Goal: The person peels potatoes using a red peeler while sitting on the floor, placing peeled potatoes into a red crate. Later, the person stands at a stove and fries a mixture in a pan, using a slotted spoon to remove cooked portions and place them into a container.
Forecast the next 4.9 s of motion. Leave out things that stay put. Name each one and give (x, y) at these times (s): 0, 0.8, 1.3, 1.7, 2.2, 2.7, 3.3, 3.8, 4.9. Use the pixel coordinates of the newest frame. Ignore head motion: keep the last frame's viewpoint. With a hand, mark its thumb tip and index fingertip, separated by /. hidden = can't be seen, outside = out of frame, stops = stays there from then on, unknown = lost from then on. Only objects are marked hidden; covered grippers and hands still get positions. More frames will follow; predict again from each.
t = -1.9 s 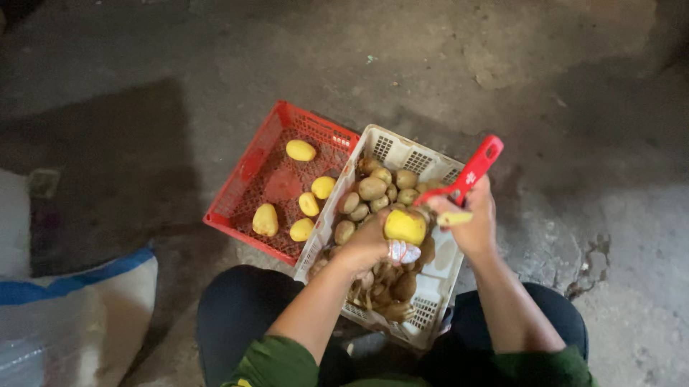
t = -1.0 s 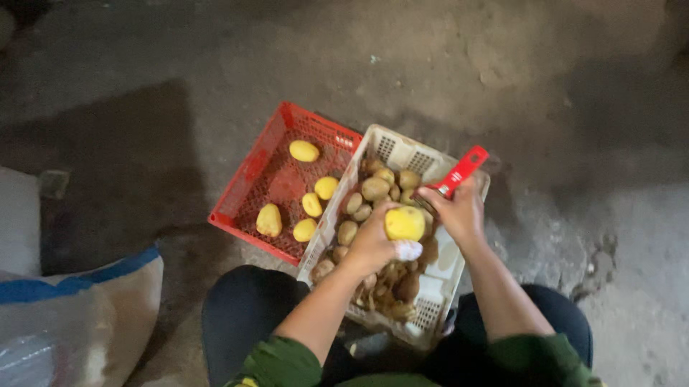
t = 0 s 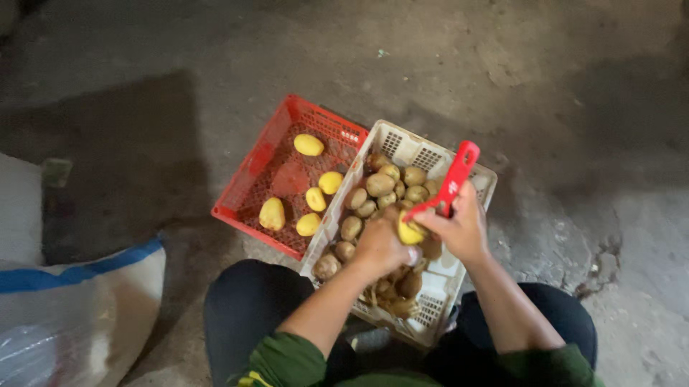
red peeler: (452, 183) (459, 176) (457, 176) (457, 178) (472, 180) (475, 186) (472, 174) (462, 173) (474, 182)
peeled yellow potato: (411, 228) (412, 224) (424, 238) (414, 225) (401, 210) (422, 222) (429, 234) (431, 232) (413, 233)
left hand: (412, 250)/(399, 217) (420, 252)/(401, 208) (427, 259)/(422, 217) (421, 249)/(401, 213) (400, 200)/(394, 183) (423, 230)/(419, 205) (423, 255)/(414, 215) (423, 246)/(415, 213) (412, 233)/(418, 214)
right hand: (417, 213)/(438, 188) (419, 191)/(434, 183) (422, 190)/(441, 178) (415, 205)/(448, 183) (450, 187)/(457, 177) (452, 200)/(462, 184) (428, 188)/(454, 177) (422, 192)/(448, 183) (436, 191)/(451, 188)

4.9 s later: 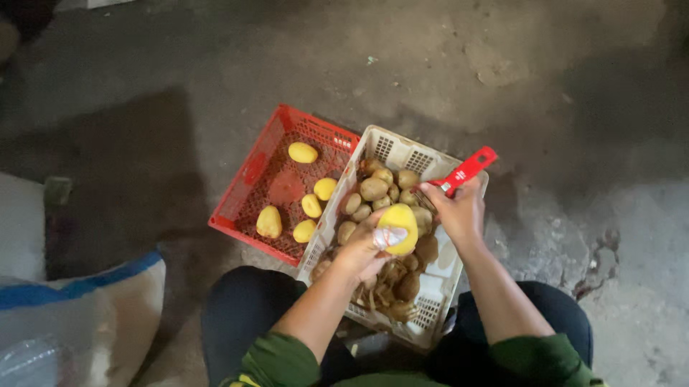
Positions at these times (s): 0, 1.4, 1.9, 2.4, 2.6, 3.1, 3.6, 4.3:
red peeler: (463, 173) (458, 168) (456, 192) (449, 189) (448, 194) (464, 184) (440, 169) (447, 184)
peeled yellow potato: (398, 229) (269, 151) (294, 139) stops
large oblong potato: (322, 271) (322, 271) (350, 260) (369, 253) (418, 247) (453, 277) (429, 283) (407, 270)
left hand: (404, 230)/(409, 210) (356, 211)/(333, 202) (356, 265)/(357, 257) (349, 266)/(347, 270) (374, 246)/(373, 252) (387, 198)/(406, 205) (387, 206)/(406, 210) (378, 197)/(405, 199)
right hand: (426, 185)/(441, 181) (427, 186)/(451, 170) (422, 211)/(447, 203) (417, 208)/(442, 198) (414, 211)/(436, 198) (416, 215)/(446, 189) (399, 194)/(431, 179) (403, 213)/(434, 187)

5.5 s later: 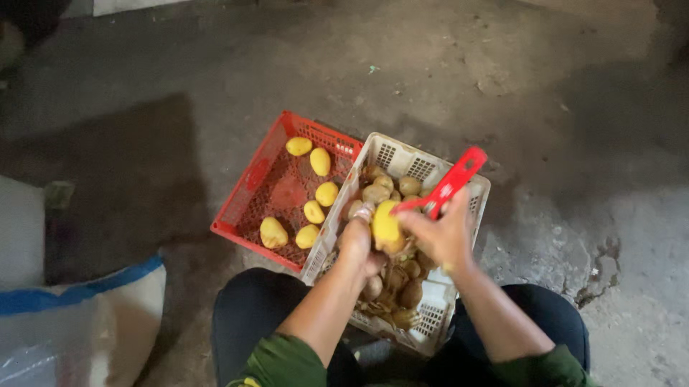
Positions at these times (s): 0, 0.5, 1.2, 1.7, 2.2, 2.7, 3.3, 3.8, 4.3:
red peeler: (450, 185) (447, 197) (443, 189) (449, 184) (446, 179) (456, 177) (472, 172) (438, 187) (435, 178)
large oblong potato: (389, 226) (397, 222) (397, 223) (401, 232) (394, 232) (412, 245) (389, 228) (388, 221) (384, 221)
left hand: (373, 202)/(395, 206) (376, 200)/(396, 202) (383, 199)/(400, 205) (385, 204)/(403, 209) (389, 210)/(406, 213) (404, 215)/(422, 226) (376, 206)/(391, 207) (372, 198)/(392, 203) (370, 197)/(393, 204)
right hand: (402, 212)/(441, 189) (399, 226)/(432, 194) (402, 218)/(434, 191) (406, 213)/(434, 189) (403, 202)/(434, 182) (415, 190)/(448, 181) (441, 183)/(457, 176) (402, 220)/(428, 193) (394, 209)/(423, 184)

